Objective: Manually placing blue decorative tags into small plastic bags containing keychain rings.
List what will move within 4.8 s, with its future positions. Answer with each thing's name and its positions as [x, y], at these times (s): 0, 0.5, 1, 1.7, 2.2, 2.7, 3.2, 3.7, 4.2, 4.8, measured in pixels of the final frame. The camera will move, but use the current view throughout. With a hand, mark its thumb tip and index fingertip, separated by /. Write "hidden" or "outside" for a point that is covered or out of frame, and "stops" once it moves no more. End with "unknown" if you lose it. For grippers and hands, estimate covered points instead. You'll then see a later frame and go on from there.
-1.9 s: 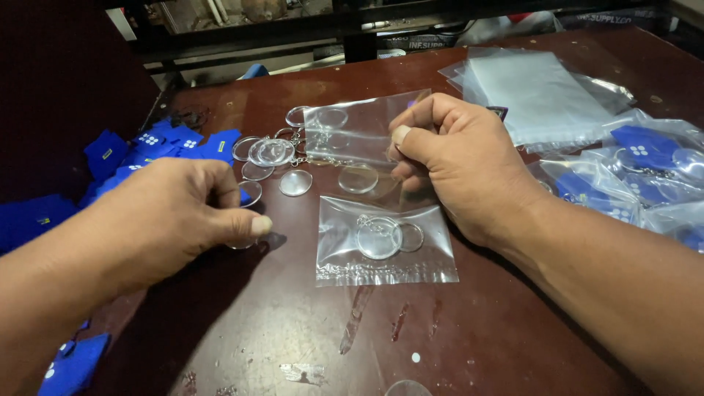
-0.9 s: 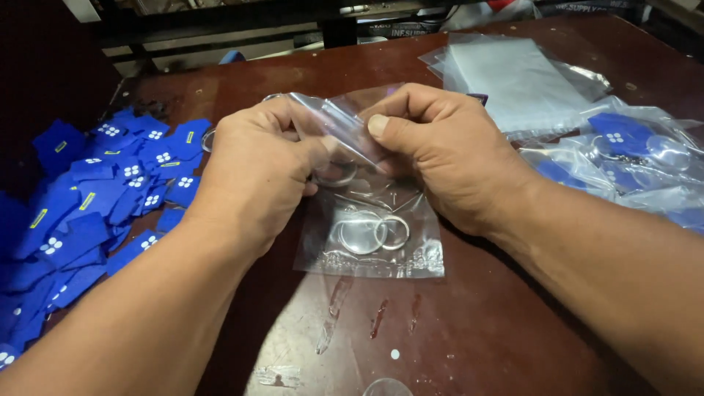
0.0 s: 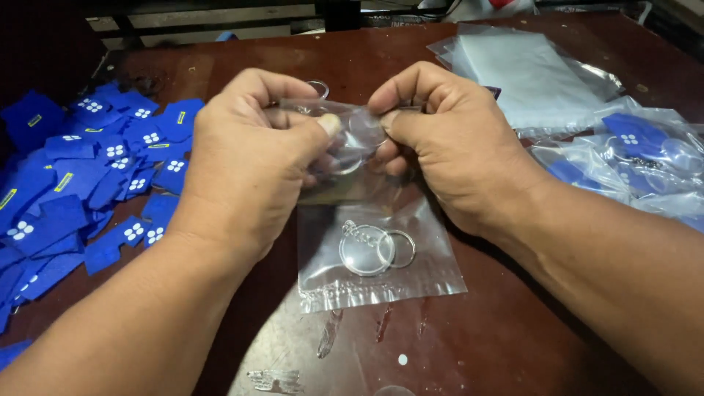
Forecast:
clear plastic bag with keychain ring: [372, 204] [373, 200] [366, 192] [367, 200] [362, 210] [361, 219] [360, 222] [358, 216] stops
clear round plastic disc: [361, 130] hidden hidden [399, 109] [391, 117] [410, 93] [377, 112] [422, 68] [370, 117] [377, 109]
left hand: [334, 121]/[315, 99] [325, 118]/[315, 124] [307, 115]/[304, 108] [306, 125]/[313, 119] [313, 116]/[313, 121] [325, 126]/[325, 139] [330, 122]/[328, 139] [317, 122]/[320, 124] [314, 120]/[314, 120] [312, 122]/[316, 114]
right hand: [383, 125]/[375, 110] [375, 123]/[367, 101] [398, 101]/[392, 79] [400, 85]/[410, 98] [387, 93]/[398, 102] [413, 73]/[417, 75] [366, 98]/[376, 105] [435, 56]/[427, 73] [368, 109]/[385, 115] [375, 97]/[383, 102]

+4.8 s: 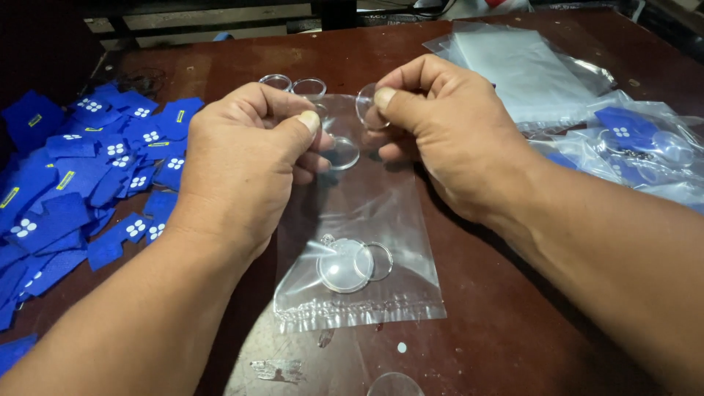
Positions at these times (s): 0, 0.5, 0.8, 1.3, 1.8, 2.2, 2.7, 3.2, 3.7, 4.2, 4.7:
clear round plastic disc: [374, 107] [389, 94] [377, 107] [382, 108] [382, 102] [383, 101] [380, 104] [385, 95] [372, 109] [425, 226] [425, 226]
left hand: [311, 119]/[315, 112] [313, 103]/[317, 124] [315, 113]/[317, 125] [317, 118]/[321, 123] [320, 123]/[321, 126] [320, 125]/[322, 125] [319, 116]/[321, 124] [321, 121]/[325, 124] [319, 121]/[325, 127] [314, 122]/[324, 121] [309, 122]/[319, 120]
right hand: [372, 95]/[380, 100] [391, 86]/[400, 87] [377, 93]/[386, 97] [381, 95]/[391, 95] [386, 80]/[396, 94] [386, 82]/[395, 93] [383, 87]/[394, 96] [391, 76]/[399, 90] [372, 94]/[386, 103] [367, 103]/[375, 92] [405, 135]/[393, 133]

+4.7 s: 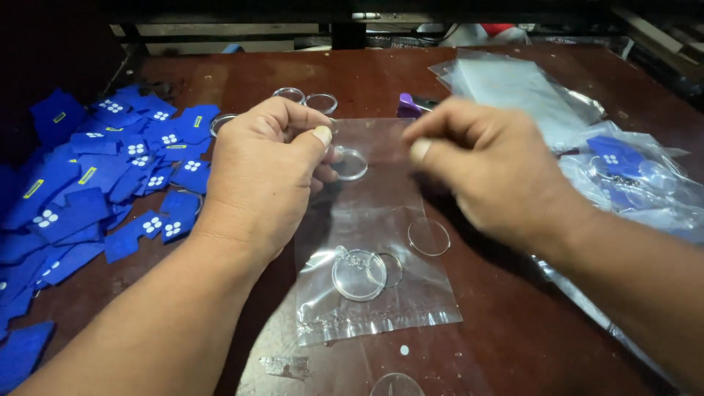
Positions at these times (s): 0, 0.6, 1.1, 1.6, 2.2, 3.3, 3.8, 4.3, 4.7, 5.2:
clear plastic bag with keychain ring: [372, 225] [368, 226] [365, 225] [362, 210] [359, 217] [364, 222] stops
clear round plastic disc: [429, 238] [429, 238] hidden hidden hidden hidden hidden hidden [471, 160] [434, 71]
right hand: [414, 151]/[403, 149] [404, 181]/[391, 169] [379, 229]/[362, 201] [364, 259]/[342, 236] [364, 261]/[320, 235] [452, 265]/[445, 239] [456, 248]/[451, 233] [457, 248]/[461, 230] [460, 159]/[460, 144] [433, 62]/[431, 67]

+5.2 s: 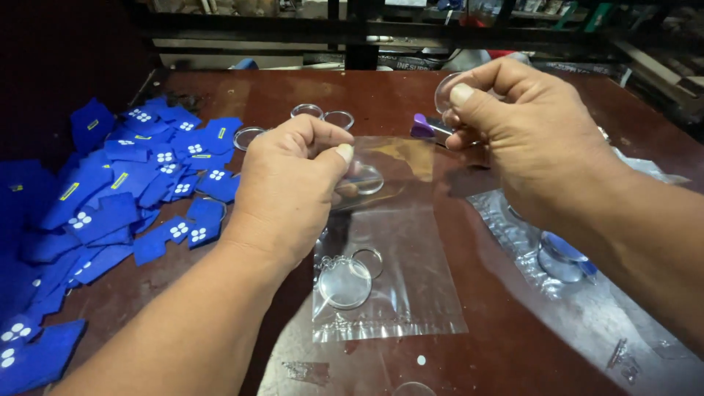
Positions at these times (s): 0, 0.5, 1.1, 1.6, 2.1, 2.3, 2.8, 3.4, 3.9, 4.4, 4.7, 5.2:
clear plastic bag with keychain ring: [383, 236] [382, 233] [383, 233] [384, 234] [387, 233] [387, 231] [389, 230] [383, 194] [373, 161] [375, 136] [401, 109] [401, 163]
clear round plastic disc: [453, 97] [401, 99] [386, 142] [394, 139] [414, 119] [405, 132] [404, 142] [411, 197] [404, 195] [428, 218] [416, 205] [418, 233]
left hand: [345, 152]/[356, 147] [349, 142]/[350, 150] [348, 141]/[347, 152] [346, 145]/[347, 147] [344, 150]/[350, 151] [345, 149]/[351, 148] [344, 148]/[349, 149] [337, 116]/[332, 124] [354, 137]/[345, 142] [349, 134]/[328, 128] [366, 171]/[353, 181] [369, 203]/[359, 216]
right hand: [451, 88]/[450, 93] [399, 84]/[398, 99] [379, 134]/[382, 145] [387, 133]/[391, 138] [414, 111]/[406, 119] [407, 123]/[403, 126] [398, 139]/[398, 139] [412, 105]/[413, 110] [411, 59]/[426, 59] [404, 87]/[418, 105] [445, 42]/[454, 54] [425, 135]/[428, 144]

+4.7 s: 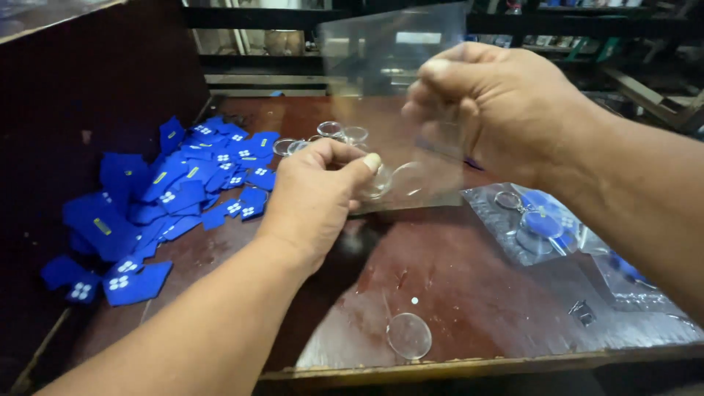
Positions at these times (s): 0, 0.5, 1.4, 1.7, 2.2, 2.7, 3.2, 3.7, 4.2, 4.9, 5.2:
clear plastic bag with keychain ring: [398, 112] [401, 155] [396, 193] [394, 200] [395, 180] [399, 183] [390, 184] [394, 182] [394, 194] [400, 201] [403, 200]
clear round plastic disc: [410, 180] [415, 208] [410, 241] [411, 242] [407, 228] [409, 229] [408, 231] [407, 229] [411, 238] [414, 247] [415, 244]
left hand: [375, 158]/[365, 166] [377, 180]/[369, 191] [358, 159]/[356, 167] [359, 170]/[358, 174] [365, 162]/[353, 170] [365, 156]/[360, 161] [362, 149]/[361, 163] [357, 148]/[356, 152] [359, 160]/[358, 159] [298, 148]/[304, 141] [212, 181]/[212, 173]
right hand: [425, 68]/[430, 75] [421, 136]/[423, 143] [412, 158]/[421, 159] [406, 159]/[406, 158] [420, 153]/[425, 154] [417, 159]/[420, 158] [414, 162]/[418, 161] [418, 158]/[424, 158] [417, 152]/[419, 152] [412, 151]/[414, 151] [411, 151]/[417, 154]

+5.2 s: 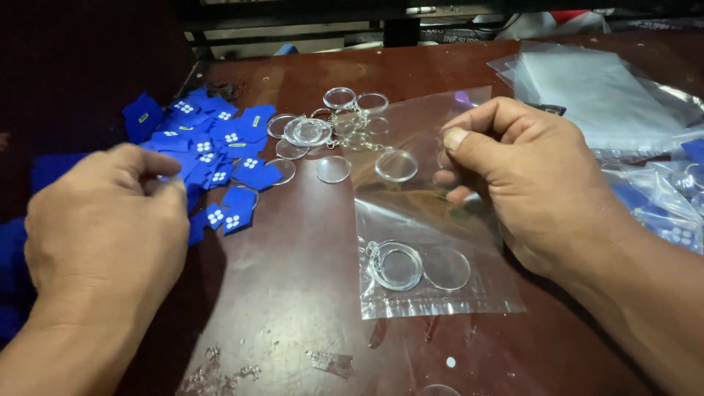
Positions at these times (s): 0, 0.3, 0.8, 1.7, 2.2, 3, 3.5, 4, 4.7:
clear plastic bag with keychain ring: [431, 206] [431, 207] [433, 206] [432, 205] [431, 206] [423, 198] [424, 199] [427, 196] [428, 188]
clear round plastic disc: [447, 268] [446, 268] [448, 270] [446, 269] [446, 268] [443, 264] [441, 255] [441, 259] [443, 251]
blue tag with white dots: hidden hidden hidden [159, 189] [211, 140] [367, 113] [397, 137] [404, 136] [442, 121]
left hand: [180, 187]/[183, 174] [194, 199]/[181, 187] [190, 187]/[167, 191] [159, 152]/[157, 165] [203, 135]/[184, 125] [351, 128]/[366, 106] [392, 130]/[396, 141] [392, 128]/[399, 132] [386, 134]/[382, 147]
right hand: [443, 137]/[452, 142] [447, 135]/[457, 143] [447, 136]/[454, 142] [443, 134]/[456, 142] [445, 141]/[449, 140] [450, 138]/[454, 119] [443, 138]/[450, 128] [439, 156]/[418, 136] [463, 115]/[458, 117]

